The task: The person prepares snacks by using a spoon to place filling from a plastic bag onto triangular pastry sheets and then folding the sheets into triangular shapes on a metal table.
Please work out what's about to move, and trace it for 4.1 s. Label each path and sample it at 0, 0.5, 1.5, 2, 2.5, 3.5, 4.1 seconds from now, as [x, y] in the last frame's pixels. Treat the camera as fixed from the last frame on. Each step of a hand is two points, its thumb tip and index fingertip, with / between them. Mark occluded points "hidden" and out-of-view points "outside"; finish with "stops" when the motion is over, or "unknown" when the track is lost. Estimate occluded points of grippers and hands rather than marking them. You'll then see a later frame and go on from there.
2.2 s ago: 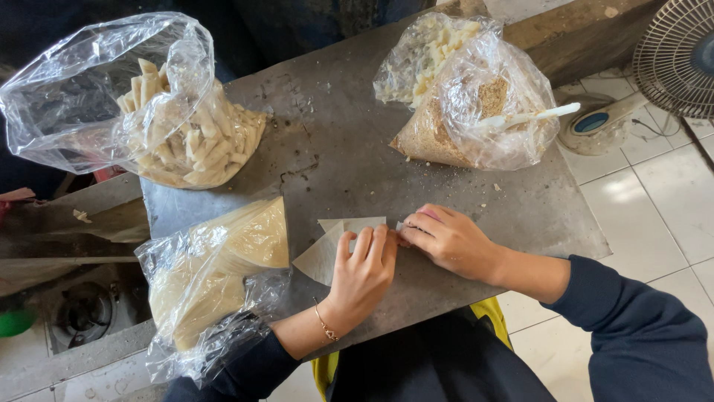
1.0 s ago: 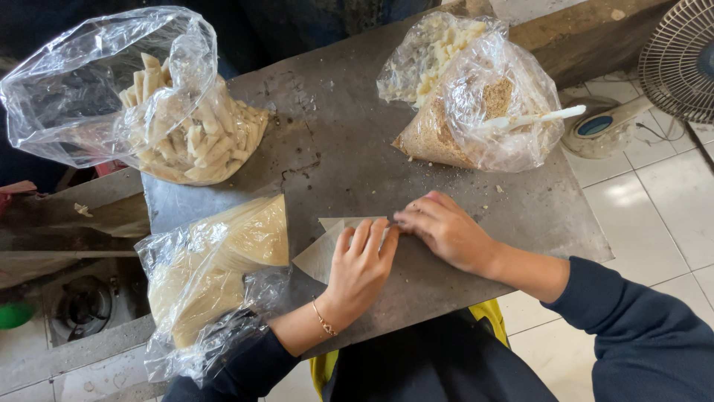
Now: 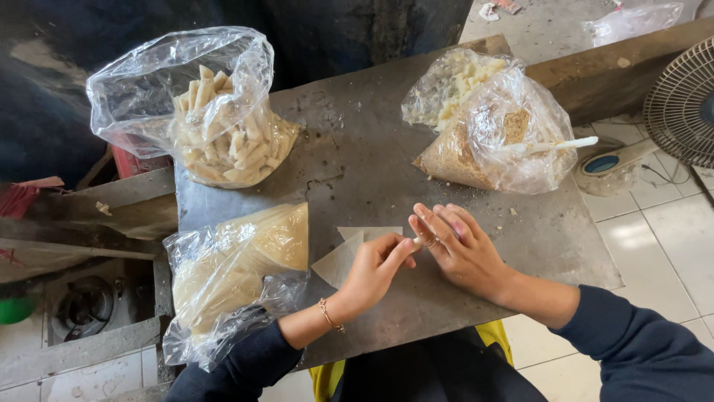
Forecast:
small rolled pastry: [415, 242] [398, 220] hidden hidden hidden hidden hidden
triangular pastry sheet: [374, 234] [374, 234] [374, 234] [395, 230] [417, 256] [410, 244] [410, 244]
triangular pastry sheet: [338, 264] [338, 264] [338, 264] [338, 264] [338, 264] [360, 287] [359, 273]
left hand: [410, 244]/[416, 252] [384, 227]/[396, 237] [329, 191]/[327, 179] [387, 248]/[386, 236] [402, 272]/[405, 247] [355, 250]/[353, 240] [363, 251]/[359, 247]
right hand: [430, 241]/[413, 215] [445, 244]/[409, 235] [441, 249]/[415, 238] [452, 245]/[429, 241] [481, 136]/[457, 118] [476, 77]/[467, 82] [445, 127]/[427, 128]

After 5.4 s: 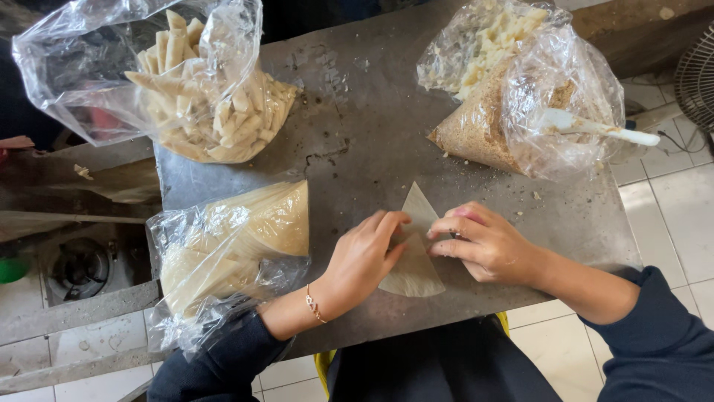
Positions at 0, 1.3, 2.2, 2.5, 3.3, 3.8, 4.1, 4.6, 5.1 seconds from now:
triangular pastry sheet: [411, 271] [421, 269] [418, 265] [419, 264] [417, 259] stops
white plastic spoon: [598, 130] [598, 130] [598, 130] [598, 130] [598, 130] [600, 114] [580, 120] [630, 100] [656, 150]
left hand: [405, 249]/[404, 227] [396, 282]/[397, 273] [402, 287]/[399, 267] [399, 283]/[398, 263] [396, 290]/[401, 266] [400, 290]/[404, 269] [401, 289]/[408, 269] [411, 286]/[403, 272] [406, 287]/[397, 266]
right hand: [458, 251]/[432, 248] [429, 229]/[425, 180] [423, 225]/[413, 188] [427, 227]/[419, 185] [631, 158]/[651, 125] [622, 136]/[620, 123] [605, 114]/[600, 105] [671, 98]/[656, 86] [713, 151]/outside

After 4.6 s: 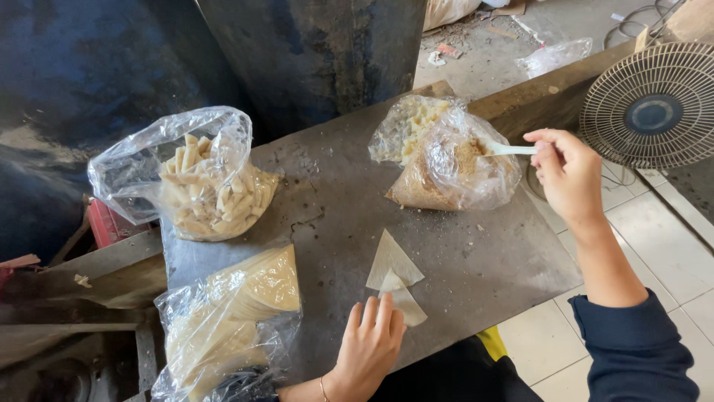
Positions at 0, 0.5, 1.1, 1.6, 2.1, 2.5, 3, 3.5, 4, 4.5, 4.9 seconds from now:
white plastic spoon: [508, 150] [528, 176] [500, 157] [497, 174] [493, 166] [528, 173] [427, 301] [422, 310] [474, 249] [492, 166] [492, 166]
left hand: [399, 327]/[389, 315] [395, 330]/[382, 310] [393, 333]/[379, 313] [369, 332]/[372, 325] [373, 338]/[377, 332] [371, 339]/[375, 331] [373, 341]/[379, 329] [373, 342]/[382, 329] [379, 340]/[393, 314] [386, 338]/[405, 305] [389, 338]/[402, 312]
right hand: [538, 144]/[527, 138] [572, 173]/[570, 156] [524, 164]/[513, 154] [514, 169]/[501, 162] [524, 163]/[509, 164] [564, 179]/[549, 178] [466, 302]/[450, 294] [455, 327]/[442, 321] [512, 267]/[504, 261] [510, 181]/[496, 178] [451, 328]/[439, 315]

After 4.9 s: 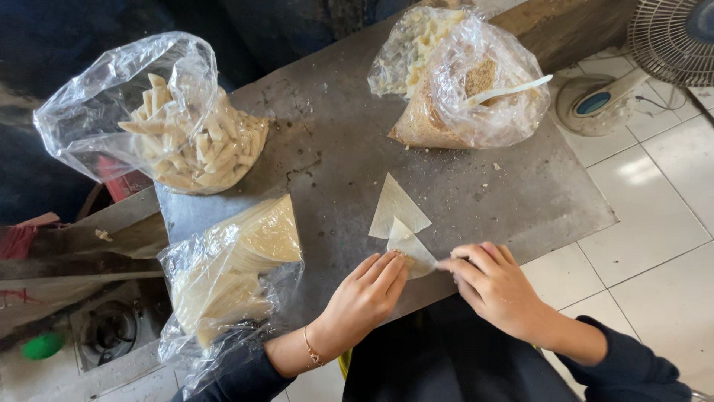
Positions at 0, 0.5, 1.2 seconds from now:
left hand: [388, 289]/[402, 262] [391, 289]/[402, 269] [398, 278]/[402, 269]
right hand: [456, 277]/[443, 264] [437, 282]/[416, 261] [424, 288]/[414, 265]

